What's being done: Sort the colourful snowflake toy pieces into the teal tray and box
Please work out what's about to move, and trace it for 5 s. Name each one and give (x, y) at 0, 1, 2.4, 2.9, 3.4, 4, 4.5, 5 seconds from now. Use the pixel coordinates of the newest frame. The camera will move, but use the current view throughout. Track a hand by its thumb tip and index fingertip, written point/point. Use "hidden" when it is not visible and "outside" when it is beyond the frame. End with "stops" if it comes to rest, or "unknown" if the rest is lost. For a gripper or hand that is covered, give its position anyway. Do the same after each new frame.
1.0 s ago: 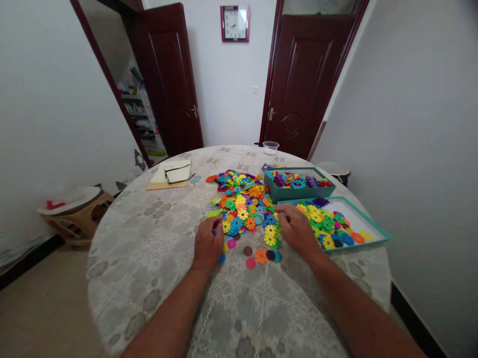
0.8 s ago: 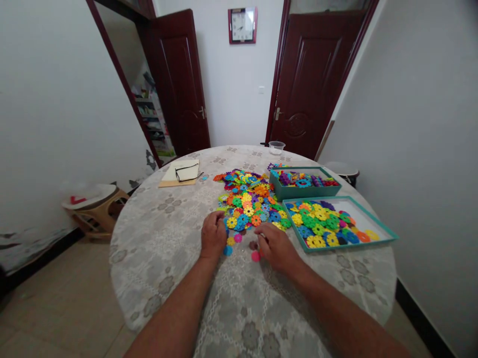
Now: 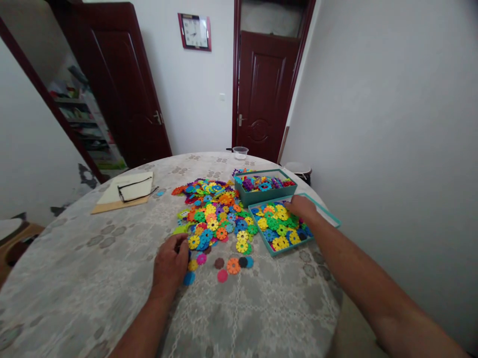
left hand: (186, 240)/(188, 237) (188, 243)/(191, 239) (209, 259)/(212, 246) (202, 249)/(205, 248) (206, 252)/(206, 250) (207, 253)/(210, 247) (209, 267)/(211, 248) (207, 262)/(210, 240)
right hand: (286, 203)/(292, 203) (257, 200)/(255, 200) (214, 256)/(208, 252) (219, 254)/(213, 239) (219, 249)/(216, 250) (225, 247)/(218, 246) (217, 258)/(213, 242) (216, 259)/(211, 245)

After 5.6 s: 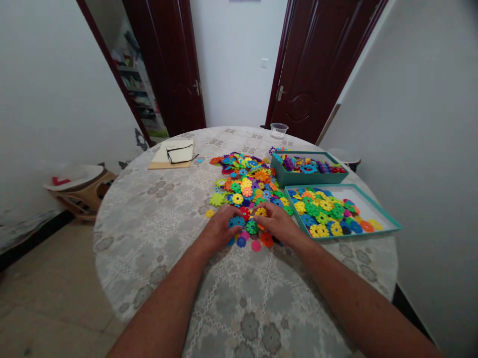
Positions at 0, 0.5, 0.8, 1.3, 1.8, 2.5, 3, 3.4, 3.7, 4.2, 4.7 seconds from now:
bunch of red, yellow and orange snowflake pieces: (260, 214) (256, 220) (261, 216) (257, 220) (253, 225) (307, 195) hidden hidden hidden hidden hidden
bunch of blue and yellow snowflake pieces: (237, 223) (238, 225) (230, 215) (226, 212) (228, 212) (224, 211) (238, 216) (238, 218) (238, 217) (277, 200) (305, 161)
left hand: (239, 226)/(243, 218) (242, 224)/(246, 220) (237, 215)/(237, 215) (234, 211)/(235, 210) (234, 212)/(235, 210) (235, 208)/(234, 208) (242, 214)/(242, 213) (242, 216)/(242, 214) (243, 217)/(243, 216) (243, 214)/(245, 216) (226, 213)/(234, 206)
right hand: (255, 217)/(253, 212) (251, 223)/(247, 219) (255, 217)/(257, 219) (251, 222)/(249, 220) (251, 226)/(250, 228) (299, 195)/(295, 194) (250, 208)/(239, 217) (248, 213)/(241, 219) (244, 220)/(243, 217) (271, 202)/(275, 210) (299, 162)/(299, 162)

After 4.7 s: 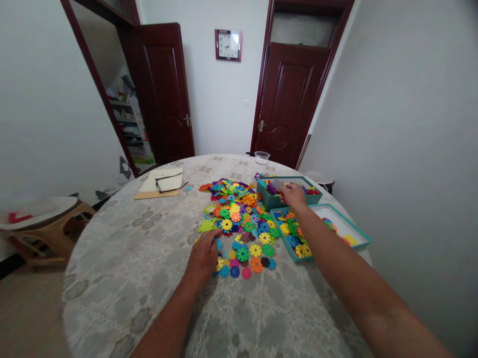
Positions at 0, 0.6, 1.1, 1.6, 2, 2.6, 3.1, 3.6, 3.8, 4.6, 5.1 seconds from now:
bunch of yellow, blue and green snowflake pieces: hidden (230, 264) (226, 265) (226, 265) (228, 265) (227, 266) (229, 268) (247, 245) (261, 238) (317, 209) hidden
left hand: (217, 241)/(224, 233) (214, 238)/(216, 227) (218, 266)/(218, 260) (218, 277)/(216, 259) (219, 277)/(219, 263) (220, 275)/(223, 268) (229, 274)/(229, 273) (244, 246)/(246, 243) (260, 243)/(261, 239) (229, 281)/(221, 254) (228, 278)/(227, 260)
right hand: (281, 188)/(281, 187) (244, 266)/(239, 259) (240, 276)/(240, 270) (240, 276)/(241, 270) (240, 276)/(239, 270) (240, 276)/(236, 272) (236, 274)/(235, 273) (246, 233)/(241, 242) (253, 224)/(255, 237) (315, 205)/(313, 204) (254, 250)/(250, 241)

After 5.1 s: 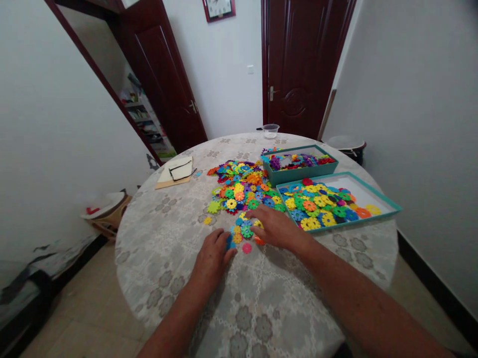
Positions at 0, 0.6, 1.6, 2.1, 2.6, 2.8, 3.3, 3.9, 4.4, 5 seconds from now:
bunch of mixed-colour snowflake pieces: (243, 229) (241, 229) (247, 218) (284, 193) (280, 199) hidden hidden hidden hidden hidden
bunch of green and black snowflake pieces: hidden hidden hidden (271, 226) (271, 226) (271, 226) (269, 227) (267, 222) (263, 221) (262, 223)
left hand: (232, 250)/(231, 235) (230, 245)/(229, 238) (245, 226)/(248, 224) (247, 225)/(249, 228) (239, 217)/(241, 217) (240, 218)/(242, 219) (242, 219)/(242, 220) (243, 222)/(243, 222) (246, 223)/(245, 223) (247, 224)/(248, 226)
right hand: (252, 225)/(249, 217) (246, 235)/(245, 224) (254, 221)/(246, 216) (284, 194)/(279, 193) (277, 200)/(275, 200) (270, 230)/(269, 222) (274, 234)/(269, 222) (271, 226)/(270, 217) stops

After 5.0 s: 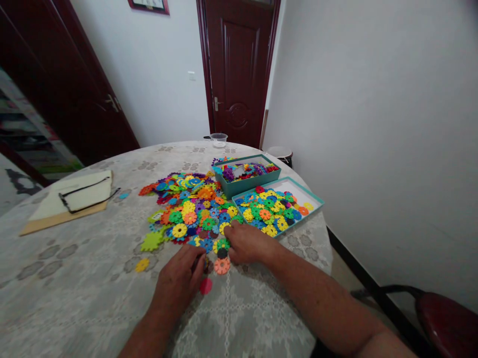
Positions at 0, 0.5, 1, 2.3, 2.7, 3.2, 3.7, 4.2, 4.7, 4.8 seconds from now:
left hand: (205, 257)/(206, 258) (204, 257)/(207, 258) (201, 255)/(204, 257) (205, 260)/(199, 249) (205, 261)/(200, 248) (207, 260)/(200, 250) (207, 260)/(201, 247) (212, 268)/(203, 244) (207, 263)/(203, 243) (206, 263)/(202, 242)
right hand: (232, 252)/(227, 239) (224, 255)/(227, 240) (224, 253)/(223, 245) (226, 254)/(225, 247) (226, 254)/(224, 247) (226, 257)/(223, 250) (224, 256)/(211, 254) (227, 255)/(206, 249) stops

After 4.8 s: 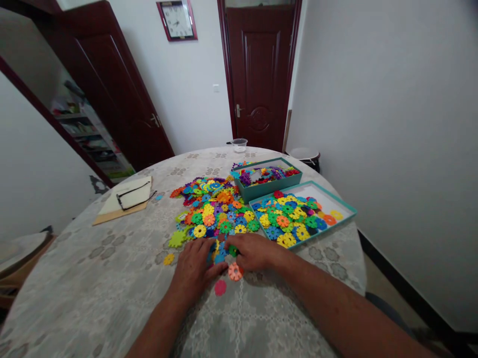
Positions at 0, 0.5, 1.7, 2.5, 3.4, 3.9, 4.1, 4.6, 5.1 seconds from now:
bunch of green and black snowflake pieces: (232, 251) (252, 229) hidden hidden hidden hidden hidden hidden hidden
bunch of blue and yellow snowflake pieces: (219, 252) (221, 250) (233, 268) (296, 203) hidden hidden hidden hidden hidden
orange snowflake piece: (235, 271) (235, 271) (235, 271) (235, 271) (237, 274) (232, 279) (228, 281) (242, 258) (252, 266)
small yellow snowflake piece: (169, 259) (169, 259) (169, 259) hidden (175, 264) (186, 300) (187, 300) (210, 298) (220, 293)
left hand: (223, 263)/(219, 242) (219, 257)/(220, 246) (234, 264)/(231, 241) (177, 280)/(178, 263) (175, 268)/(175, 264) (185, 310)/(191, 294) (183, 310)/(187, 297) (213, 304)/(224, 281) (218, 298)/(220, 290)
right hand: (240, 261)/(224, 250) (261, 237)/(242, 229) (232, 282)/(224, 273) (298, 203)/(295, 198) (239, 273)/(240, 263) (235, 284)/(237, 285) (230, 291)/(229, 289) (240, 260)/(238, 263) (252, 274)/(246, 272)

